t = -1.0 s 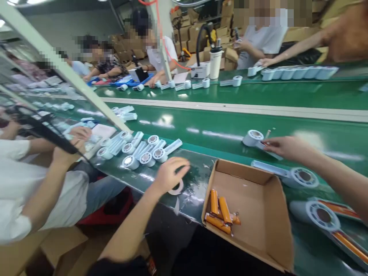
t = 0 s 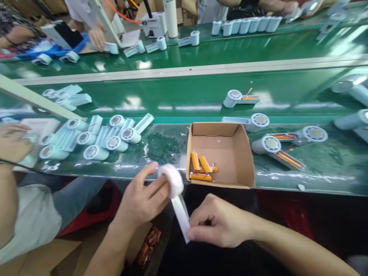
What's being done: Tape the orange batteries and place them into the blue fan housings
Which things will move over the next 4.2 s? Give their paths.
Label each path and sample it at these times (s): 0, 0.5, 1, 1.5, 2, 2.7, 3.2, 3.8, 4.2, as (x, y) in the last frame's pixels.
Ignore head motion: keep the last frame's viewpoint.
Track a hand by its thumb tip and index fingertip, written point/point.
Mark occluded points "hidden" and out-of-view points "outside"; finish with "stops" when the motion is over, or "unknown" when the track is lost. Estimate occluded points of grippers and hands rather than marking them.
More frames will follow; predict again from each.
white tape roll: (171, 181) (182, 173) (205, 177) (229, 174) (164, 156) (171, 150) (179, 144) hidden hidden
orange battery: (205, 164) (207, 164) (233, 182) (268, 179) outside outside outside (252, 94) (251, 100)
light blue fan housing: (252, 122) (252, 122) (252, 122) (252, 122) (252, 122) (237, 108) (228, 98) (240, 104) (240, 101)
left hand: (168, 190)/(174, 186) (170, 180)/(182, 175) (191, 181)/(202, 180) (222, 182)/(227, 175) (158, 155)/(162, 152) (255, 122)/(249, 111) (211, 107)/(217, 107) (231, 110)/(230, 106) (237, 103)/(234, 99)
right hand: (186, 248)/(191, 248) (209, 167)/(201, 168) (219, 198)/(215, 180) (250, 183)/(245, 168) outside outside (360, 132)/(362, 107) (245, 97)/(245, 89) (242, 106)/(241, 102)

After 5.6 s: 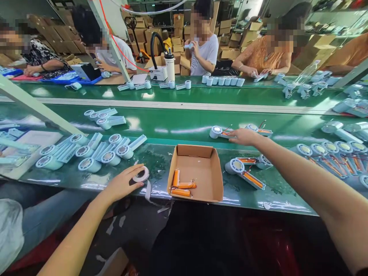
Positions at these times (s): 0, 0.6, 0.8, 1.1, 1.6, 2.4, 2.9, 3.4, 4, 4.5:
white tape roll: (140, 174) (134, 179) (139, 181) (151, 185) (180, 187) (187, 192) (144, 175) stops
orange battery: (228, 133) (253, 129) stops
orange battery: (186, 185) (186, 185) (186, 186) (201, 167) (206, 174) (241, 151) (267, 166) (225, 140) (202, 125) (199, 130)
light blue fan housing: (109, 122) (109, 122) (109, 122) (109, 122) (109, 122) (109, 122) (109, 122) (154, 121) (197, 127) (195, 127)
left hand: (142, 181)/(143, 172) (136, 186)/(140, 184) (142, 189)/(148, 186) (150, 192)/(160, 189) (174, 194)/(187, 192) (181, 192)/(183, 190) (137, 139)/(137, 139) (155, 122)/(155, 123) (190, 128)/(190, 130) (195, 125)/(195, 127)
right hand: (231, 138)/(227, 137) (165, 243)/(180, 240) (184, 188)/(182, 185) (196, 166)/(191, 160) (209, 175)/(212, 171) (242, 158)/(246, 154) (261, 171)/(278, 177) unknown

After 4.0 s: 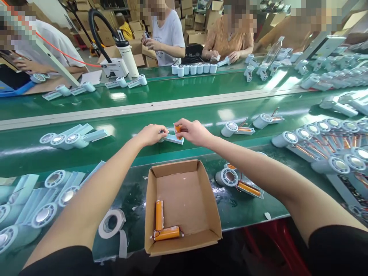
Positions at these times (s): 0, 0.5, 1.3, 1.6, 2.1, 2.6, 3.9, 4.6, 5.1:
white tape roll: (112, 223) (112, 223) (112, 223) (112, 223) (115, 224) (99, 249) (161, 238) (166, 233) (112, 216)
orange battery: (178, 131) (177, 136) (187, 136) (191, 135) (227, 137) stops
orange battery: (159, 215) (159, 215) (159, 215) (159, 215) (159, 215) (159, 215) (184, 230) (193, 204) (298, 158)
light blue fan housing: (171, 138) (171, 137) (175, 137) (214, 138) stops
left hand: (166, 135)/(168, 137) (172, 130)/(173, 132) (179, 128)/(180, 129) (142, 170)/(145, 163) (112, 238)/(118, 232) (102, 254)/(109, 257) (144, 257)/(171, 242) (168, 251)/(181, 241) (116, 228)/(121, 223)
right hand: (180, 135)/(174, 129) (176, 143)/(175, 141) (181, 141)/(181, 140) (205, 140)/(199, 137) (159, 256)/(153, 227) (161, 254)/(156, 254) (175, 260)/(168, 224) (188, 229)/(182, 202) (295, 160)/(291, 153)

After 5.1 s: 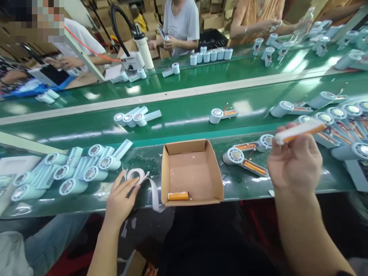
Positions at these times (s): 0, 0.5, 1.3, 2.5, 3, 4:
white tape roll: (135, 177) (137, 176) (137, 176) (137, 176) (136, 169) (151, 189)
orange battery: (299, 131) (300, 160) (208, 120) (249, 113) stops
orange battery: (178, 196) (178, 196) (178, 196) (178, 196) (178, 196) (176, 185)
light blue fan housing: (145, 117) (150, 115) (190, 123) (239, 111) stops
left hand: (138, 187)/(141, 183) (151, 119)/(152, 118) (189, 128)/(188, 123) (150, 154)/(152, 152) (137, 177)/(137, 173) (148, 198)/(156, 193)
right hand: (295, 131)/(294, 127) (296, 155)/(328, 153) (205, 120)/(207, 107) (219, 128)/(215, 122) (186, 164)/(183, 164) (178, 190)/(169, 182)

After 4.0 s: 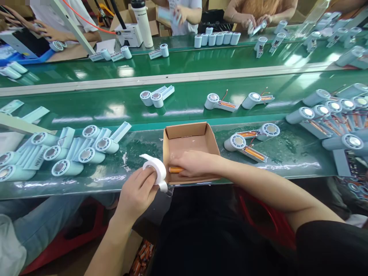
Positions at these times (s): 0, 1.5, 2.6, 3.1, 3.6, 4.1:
white tape roll: (154, 170) (183, 180) (191, 175) (135, 165) hidden hidden
orange battery: (177, 169) (227, 156) (214, 158) (282, 132) (264, 155) (256, 163)
light blue fan housing: (162, 97) (162, 97) (162, 97) (162, 97) (162, 97) (204, 87)
left hand: (150, 180)/(160, 174) (177, 186)/(189, 183) (190, 178)/(194, 175) (144, 176)/(151, 172) (183, 107)/(182, 103) (196, 100)/(197, 95)
right hand: (179, 173)/(171, 166) (228, 161)/(217, 143) (209, 173)/(201, 155) (275, 132)/(288, 121) (258, 164)/(272, 153) (245, 169)/(260, 166)

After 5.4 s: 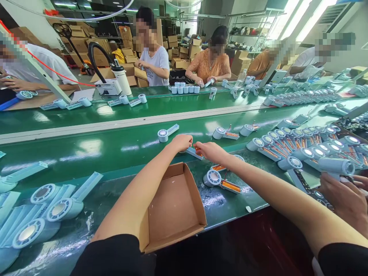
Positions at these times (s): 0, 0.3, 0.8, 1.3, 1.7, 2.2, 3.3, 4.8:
orange battery: (198, 149) (195, 149) (197, 148) (205, 147) (205, 145) (210, 146) hidden (224, 136)
light blue fan housing: (191, 151) (191, 149) (195, 150) (200, 149) (203, 149) (206, 148) (210, 144) (218, 133)
left hand: (192, 148)/(190, 144) (195, 146)/(192, 142) (198, 144)/(195, 141) (201, 143)/(198, 139) (204, 143)/(200, 140) (207, 142)/(203, 139) (213, 140)/(210, 137) (95, 206)/(94, 197)
right hand: (197, 152)/(193, 149) (193, 154)/(190, 149) (195, 151)/(194, 150) (200, 137)/(198, 140) (201, 147)/(199, 146) (208, 146)/(204, 148) (211, 148)/(209, 146) unknown

